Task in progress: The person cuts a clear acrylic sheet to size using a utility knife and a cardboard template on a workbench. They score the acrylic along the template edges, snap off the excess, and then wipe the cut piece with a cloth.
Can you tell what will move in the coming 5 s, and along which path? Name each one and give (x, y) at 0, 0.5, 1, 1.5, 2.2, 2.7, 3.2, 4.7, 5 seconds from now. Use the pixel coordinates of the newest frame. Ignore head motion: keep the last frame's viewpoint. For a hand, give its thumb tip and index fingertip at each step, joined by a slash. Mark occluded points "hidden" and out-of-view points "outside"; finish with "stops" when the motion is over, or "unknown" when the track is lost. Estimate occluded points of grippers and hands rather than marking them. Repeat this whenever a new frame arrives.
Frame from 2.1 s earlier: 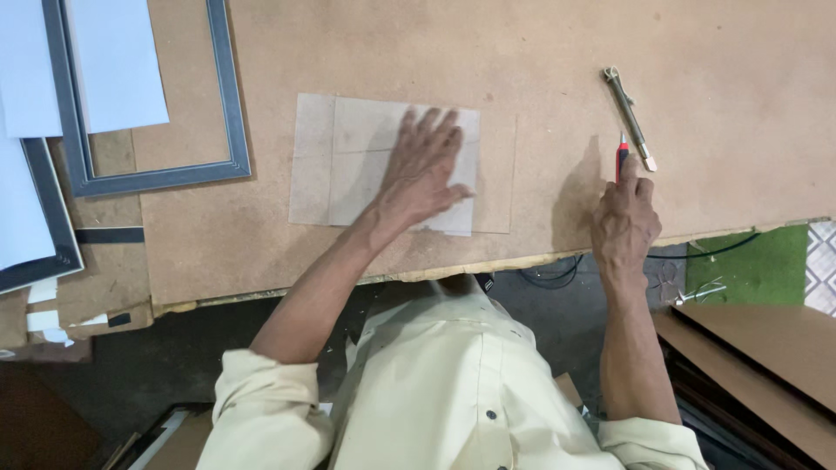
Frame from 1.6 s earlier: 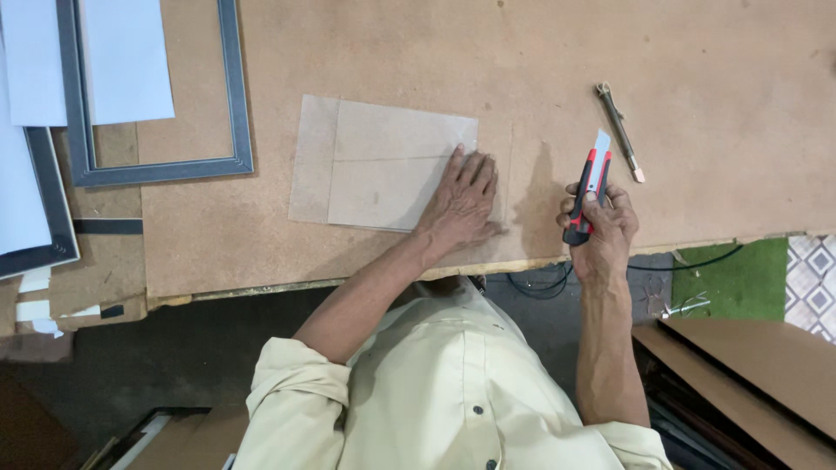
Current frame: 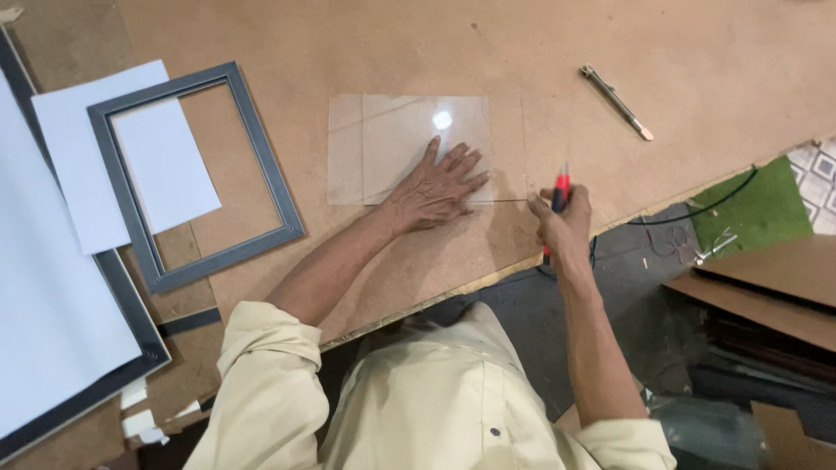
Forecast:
clear acrylic sheet: (410, 149) (389, 160) (364, 154) (349, 83) stops
brown cardboard backing board: (444, 149) (436, 161) (460, 157) (513, 199) (535, 199) (528, 200) (524, 205) (531, 233) (530, 233)
red and black utility knife: (560, 196) (524, 151) (489, 173) (559, 258) (636, 288) (619, 282) (597, 297) (603, 266) (597, 268)
left hand: (472, 212)/(483, 172) (458, 208)/(487, 186) (454, 213)/(461, 185) (450, 177)/(436, 145) (540, 208)/(547, 154) (542, 206)/(548, 153) (541, 205)/(547, 152) (532, 249)/(514, 172) (533, 247)/(513, 172)
right hand: (533, 204)/(554, 203) (499, 156)/(514, 152) (496, 188)/(527, 144) (554, 262)/(587, 252) (633, 282)/(635, 305) (611, 274)/(625, 301) (588, 289)/(600, 317) (604, 269)/(590, 256) (599, 271)/(581, 261)

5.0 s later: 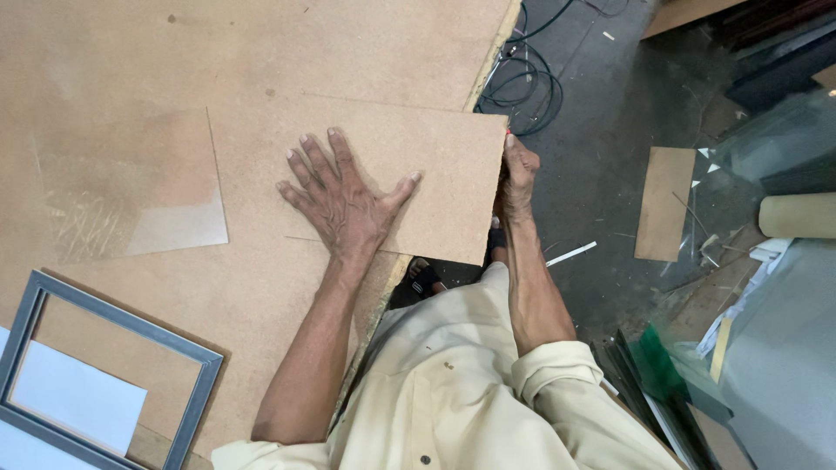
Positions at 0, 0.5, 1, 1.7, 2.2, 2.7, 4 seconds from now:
red and black utility knife: (507, 136) (506, 156) (513, 311) (506, 139) (498, 206) (496, 234) (552, 114)
left hand: (419, 183)/(333, 131) (419, 176)/(331, 124) (414, 175)/(329, 129) (447, 181)/(408, 100) (452, 180)/(410, 100) (449, 179)/(409, 100) (406, 134)/(373, 94)
right hand: (509, 138)/(488, 142) (506, 157)/(487, 171) (519, 296)/(499, 288) (515, 143)/(495, 150) (501, 204)/(483, 212) (499, 227)/(479, 227) (537, 119)/(573, 126)

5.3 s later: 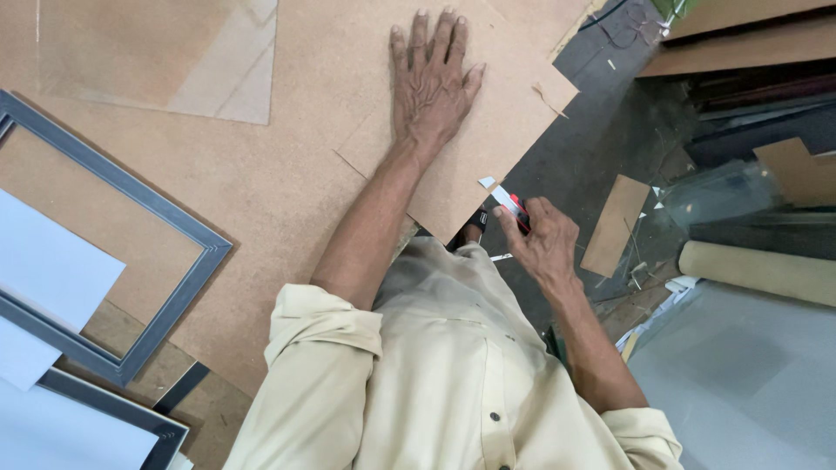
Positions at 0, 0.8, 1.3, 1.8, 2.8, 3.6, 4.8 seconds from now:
brown cardboard backing board: (457, 117) (455, 107) (486, 120) (458, 53) (476, 99) (482, 97) (479, 103)
red and black utility knife: (513, 209) (554, 160) (562, 155) (679, 85) (555, 91) (508, 175) hidden
left hand: (480, 68)/(461, 20) (472, 57)/(444, 7) (461, 61)/(432, 45) (470, 118)/(465, 113) (506, 129)/(470, 52) (511, 129)/(476, 54) (510, 134)/(476, 60)
right hand: (496, 209)/(525, 217) (572, 154)/(566, 148) (530, 147)/(538, 142) (666, 96)/(695, 62) (590, 63)/(565, 77) (528, 158)/(507, 156) (562, 61)/(576, 50)

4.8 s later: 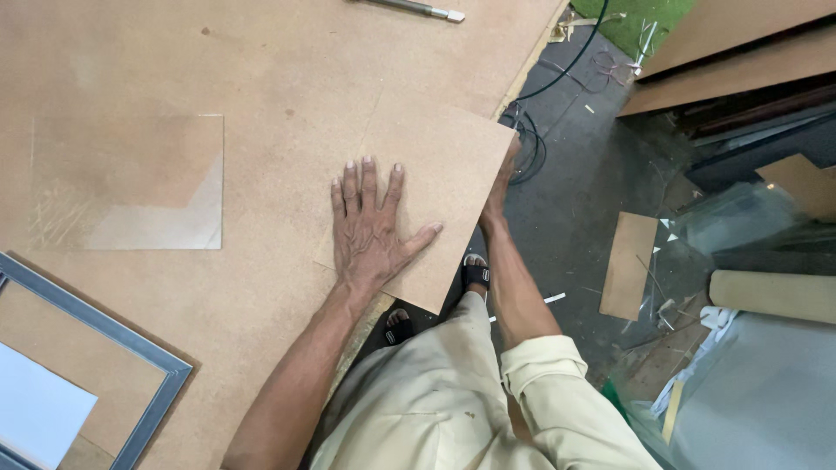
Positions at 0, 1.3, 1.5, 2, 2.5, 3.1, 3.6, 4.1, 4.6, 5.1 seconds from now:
clear acrylic sheet: (127, 183) (127, 183) (127, 183) (127, 183) (127, 183) (112, 145) (136, 59) (136, 59) (140, 53) outside
brown cardboard backing board: (415, 198) (369, 139) stops
small gray picture frame: (65, 372) (65, 372) (65, 372) (65, 372) (32, 400) (94, 356) (195, 287) (193, 295) stops
left hand: (440, 229)/(397, 168) (536, 249)/(534, 211) (512, 264)/(506, 237) (482, 381)/(466, 360) (163, 359)/(131, 363) (176, 319)/(157, 321) (277, 254)/(252, 255) (330, 197)/(290, 194) (226, 106)/(201, 131) (201, 120)/(177, 118)
right hand: (491, 148)/(507, 134) outside (338, 116)/(319, 74) (363, 158)/(343, 129) (356, 195)/(332, 174) (204, 200)/(175, 162) (249, 174)/(218, 132) (324, 140)/(294, 107) (234, 32)/outside (245, 24)/(233, 16)

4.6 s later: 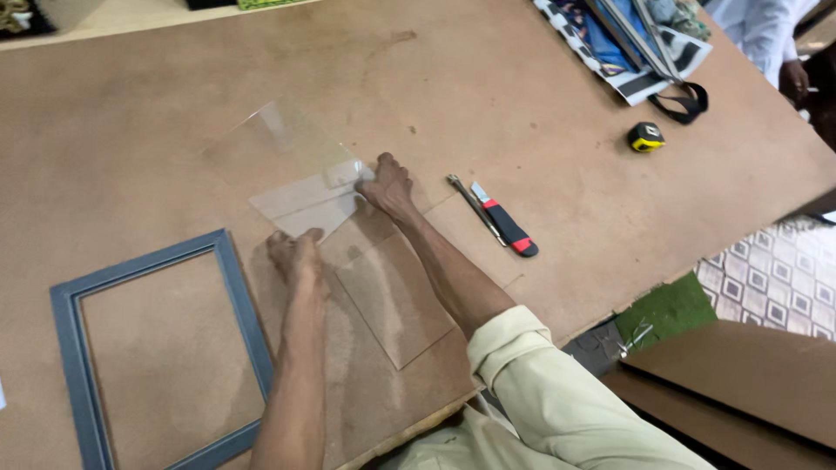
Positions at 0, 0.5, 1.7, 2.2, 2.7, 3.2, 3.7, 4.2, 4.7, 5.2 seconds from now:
clear acrylic sheet: (290, 172) (324, 174) hidden hidden hidden (348, 244) (259, 390) (253, 447) (255, 400) (298, 383)
brown cardboard backing board: (425, 277) (425, 277) (425, 277) (425, 277) (425, 277) (425, 277) (425, 277) (430, 276) (418, 198) (403, 198)
small blue cloth: hidden hidden (661, 5) (671, 14) (755, 27) (554, 208) (562, 200) (508, 302) (420, 230) (411, 283)
green striped rag: (682, 16) (682, 16) (682, 16) (685, 20) (748, 71) (583, 234) (550, 212) (567, 213) stops
left hand: (314, 229)/(283, 230) (298, 266)/(280, 239) unknown
right hand: (358, 186)/(376, 162) (372, 213)/(369, 203) (683, 11)/outside (670, 35)/(704, 25) (760, 33)/(777, 29) (566, 203)/(559, 191) (575, 216)/(576, 196) (504, 315)/(490, 292) (433, 246)/(414, 230) (420, 287)/(406, 269)

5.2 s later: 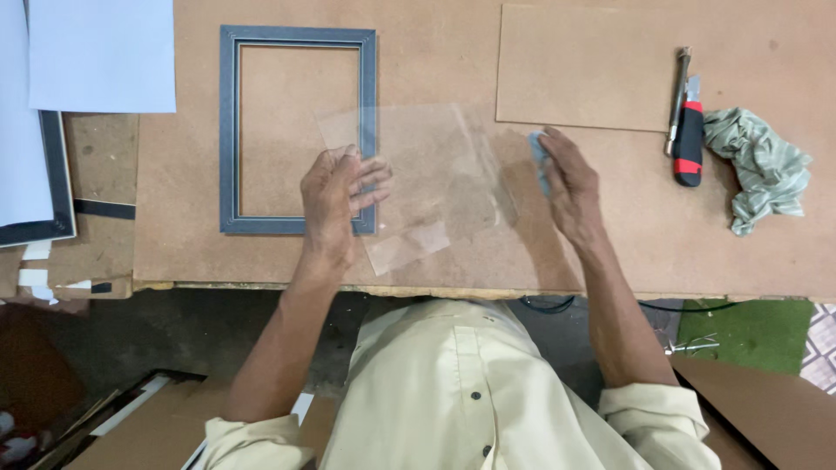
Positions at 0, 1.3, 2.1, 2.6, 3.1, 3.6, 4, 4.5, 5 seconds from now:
clear acrylic sheet: (418, 189) (399, 164) (406, 178) (419, 176) (409, 175) (405, 181) (457, 147) (503, 111) (464, 145)
small blue cloth: (539, 162) (330, 138) (537, 213) (526, 233) (356, 152) (446, 155) (407, 49) (440, 147) (554, 103)
left hand: (349, 153)/(361, 150) (313, 153)/(338, 123) (384, 143)/(373, 114) (368, 154)/(362, 131) (317, 153)/(355, 122) (344, 159)/(347, 137) (412, 194)/(403, 141) (431, 179)/(426, 154) (404, 210)/(394, 185)
right hand: (546, 171)/(540, 147) (393, 154)/(394, 119) (531, 196)/(530, 175) (501, 213)/(491, 212) (411, 170)/(413, 128) (422, 146)/(436, 108) (433, 110)/(427, 78) (481, 134)/(464, 143) (650, 58)/(585, 69)

